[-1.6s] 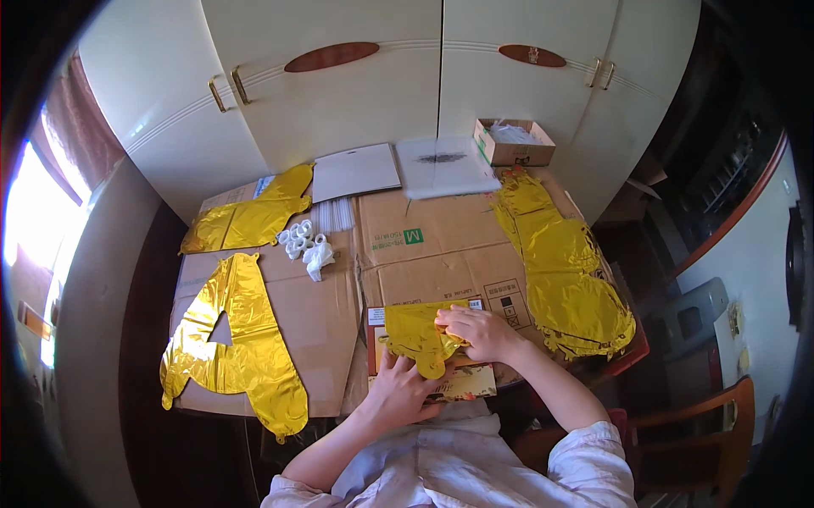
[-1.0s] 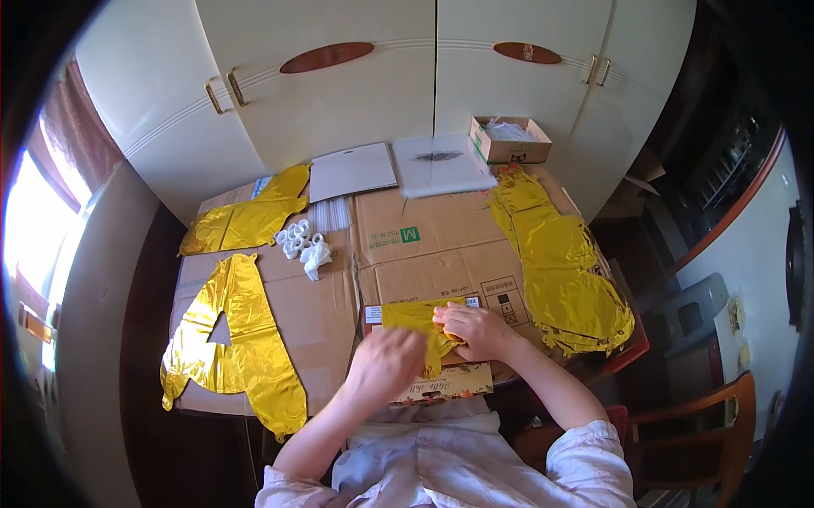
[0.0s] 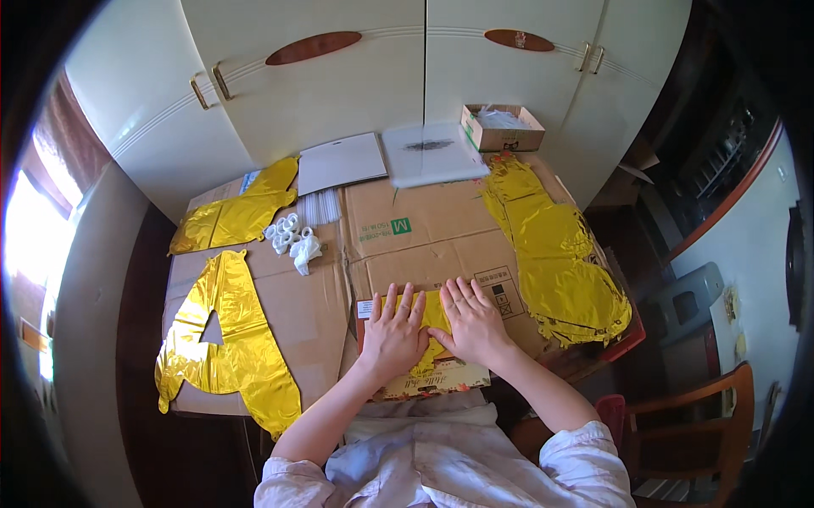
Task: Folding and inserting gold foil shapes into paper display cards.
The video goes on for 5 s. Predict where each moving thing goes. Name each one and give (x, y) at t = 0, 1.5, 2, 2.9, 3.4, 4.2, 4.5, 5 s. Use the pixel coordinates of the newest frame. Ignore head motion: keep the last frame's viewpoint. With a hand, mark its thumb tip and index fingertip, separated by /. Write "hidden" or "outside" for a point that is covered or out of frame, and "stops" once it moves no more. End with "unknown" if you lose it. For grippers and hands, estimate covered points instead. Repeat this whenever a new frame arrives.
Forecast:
left hand: (425, 329)/(417, 292) (435, 327)/(454, 297) (434, 328)/(459, 303) (437, 334)/(450, 291) (443, 341)/(456, 299) (427, 346)/(418, 293) (403, 330)/(403, 287) (429, 320)/(445, 296)
right hand: (430, 330)/(448, 288) (454, 399)/(446, 364) (463, 297)/(461, 288) (459, 307)/(459, 298) (461, 319)/(461, 290) (451, 326)/(454, 295) (452, 326)/(452, 294) (443, 372)/(438, 343)

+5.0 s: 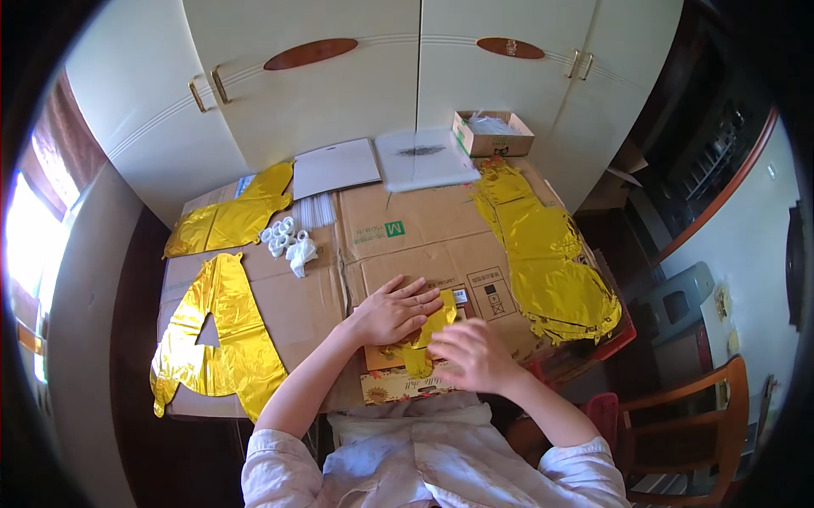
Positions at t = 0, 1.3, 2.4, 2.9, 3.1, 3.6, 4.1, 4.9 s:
left hand: (423, 320)/(438, 297) (427, 313)/(440, 285) (430, 315)/(441, 285) (428, 313)/(441, 284) (427, 310)/(440, 283) (423, 303)/(434, 281) (423, 305)/(437, 286) (427, 311)/(438, 288)
right hand: (438, 370)/(432, 342) (433, 368)/(419, 348) (428, 374)/(417, 355) (426, 349)/(422, 338) (425, 341)/(431, 334) (431, 325)/(436, 319) (430, 350)/(424, 335) (395, 362)/(410, 341)

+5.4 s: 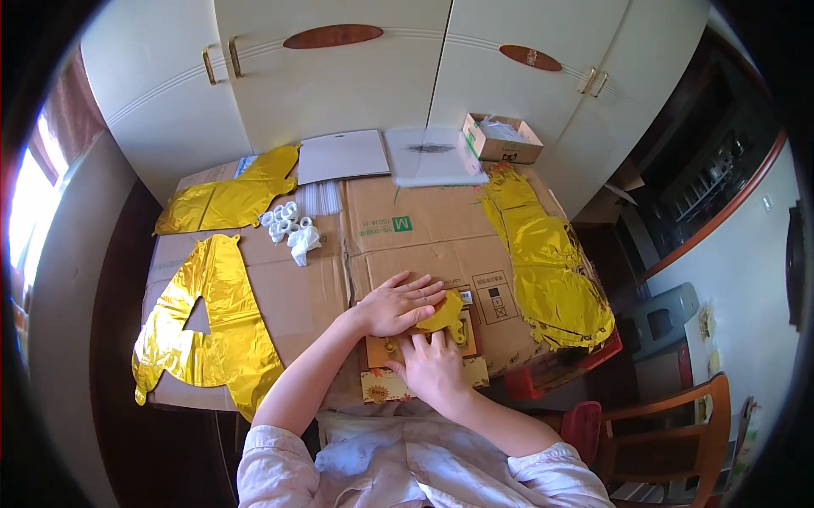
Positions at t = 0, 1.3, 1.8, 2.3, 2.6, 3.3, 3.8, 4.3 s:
folded gold foil balloon: (432, 321) (432, 324) (422, 312) (415, 314) (414, 317) (422, 333) (430, 328) (423, 336)
FALL printed paper display card: (390, 359) (390, 359) (390, 359) (390, 359) (390, 359) (390, 359) (431, 359) (507, 407)
left hand: (430, 313)/(442, 290) (428, 334)/(447, 305) (432, 348)/(447, 317) (438, 355)/(445, 317) (431, 378)/(433, 335) (432, 325)/(452, 291) (436, 343)/(454, 298) (434, 321)/(452, 296)
right hand: (389, 362)/(405, 335) (424, 399)/(423, 350) (424, 399)/(434, 337) (442, 329)/(449, 289) (435, 343)/(448, 292) (434, 352)/(456, 296) (450, 387)/(444, 374) (556, 391)/(558, 386)

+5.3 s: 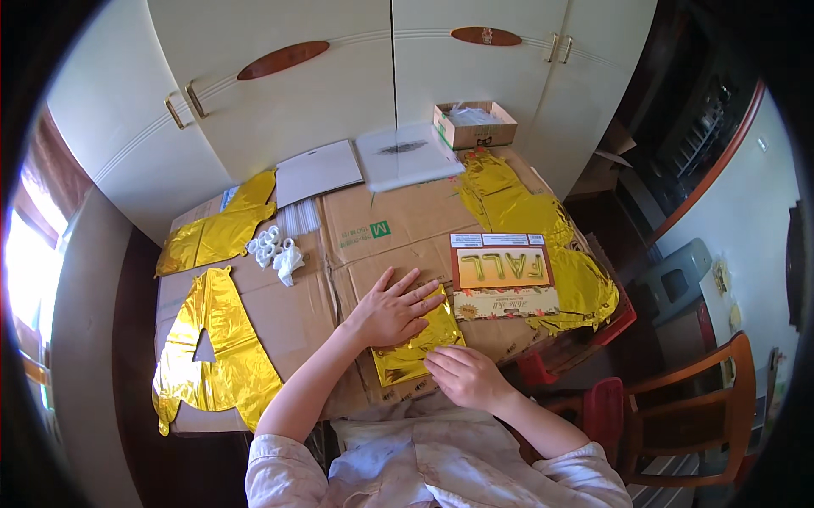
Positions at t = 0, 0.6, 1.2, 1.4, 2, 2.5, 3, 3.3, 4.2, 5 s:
folded gold foil balloon: (416, 339) (413, 341) (422, 372) (425, 377) (408, 338) (400, 336) (326, 322) (340, 320) (426, 335) (406, 358)
FALL printed paper display card: (501, 276) (501, 276) (501, 276) (501, 276) (501, 276) (501, 276) (481, 338) (470, 291) (434, 333) (409, 353)
left hand: (426, 321)/(440, 293) (426, 325)/(439, 293) (405, 423)/(416, 360) (400, 431)/(410, 375) (384, 342)/(395, 337) (375, 344)/(382, 335) (307, 345)/(305, 336) (318, 347)/(317, 329) (367, 390)/(378, 380) (363, 376)/(375, 364)
right hand: (437, 378)/(431, 363) (435, 389)/(424, 354) (462, 384)/(449, 381) (458, 383)/(452, 379) (449, 308)/(438, 313) (454, 328)/(456, 295) (486, 374)/(477, 357) (518, 313)/(515, 290) (468, 335)/(463, 320) (436, 324)/(430, 318)

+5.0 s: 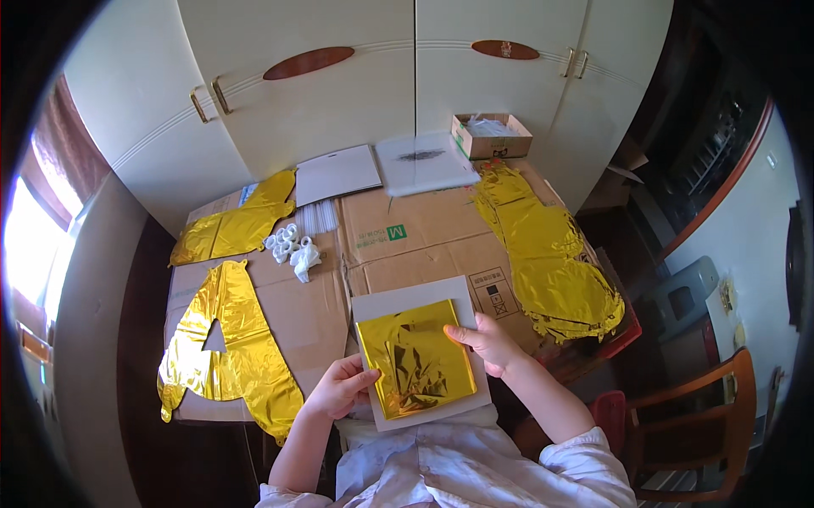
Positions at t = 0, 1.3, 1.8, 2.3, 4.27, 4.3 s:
folded gold foil balloon: (416, 358) (384, 370) (354, 374) (359, 374) (391, 382) (390, 381)
FALL printed paper display card: (420, 353) (383, 360) (351, 367) (356, 368) (391, 373) (391, 372)
clear plastic bag with warning text: (424, 164) (420, 163) (442, 279) (446, 293) (409, 321) (409, 321)
left hand: (373, 373)/(385, 363) (361, 404)/(359, 391) (346, 412)/(340, 403) (360, 407)/(354, 402) (389, 415)/(387, 406) (389, 414)/(386, 405)
right hand: (447, 327)/(442, 321) (431, 192)/(437, 187) (431, 323)/(435, 308) (438, 325)/(433, 319) (416, 364)/(415, 360) (415, 367)/(413, 361)

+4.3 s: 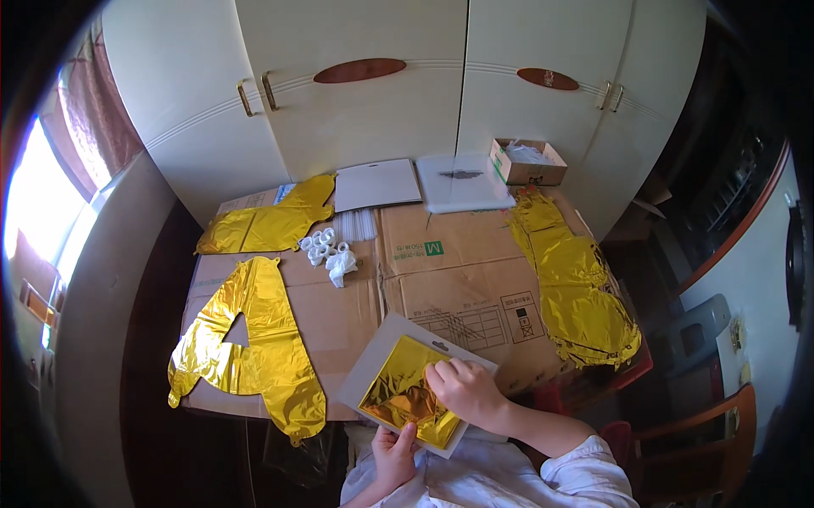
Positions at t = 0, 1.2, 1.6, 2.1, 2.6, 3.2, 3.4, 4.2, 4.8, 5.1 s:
folded gold foil balloon: (413, 392) (422, 386) (425, 376) (428, 367) (428, 367) (429, 365) (436, 368) (443, 363) stops
FALL printed paper display card: (417, 384) (417, 377) (419, 370) (422, 360) (423, 359) (421, 357) (429, 360) (436, 355) stops
clear plastic bag with warning text: (448, 335) (418, 373) (421, 368) (423, 359) (424, 358) (423, 357) (430, 360) (437, 355) stops
crumpled white tissue: (340, 264) (340, 264) (340, 264) (340, 264) (340, 264) (340, 264) (340, 264) (360, 272) stops
left hand: (408, 425)/(406, 416) (419, 433)/(421, 435) (406, 421)/(419, 427) (408, 418)/(422, 424) (415, 419)/(430, 424) (346, 317)/(344, 310) (329, 274)/(326, 265) (350, 290)/(362, 275) (408, 403)/(413, 387) (403, 403)/(410, 393)
right hand: (441, 380)/(440, 374) (427, 424)/(419, 412) (420, 427)/(406, 406) (416, 414)/(408, 394) (424, 410)/(423, 392) (429, 408)/(425, 392) (436, 413)/(431, 396) (441, 405)/(436, 391) (447, 407)/(439, 393) (448, 408)/(441, 396)

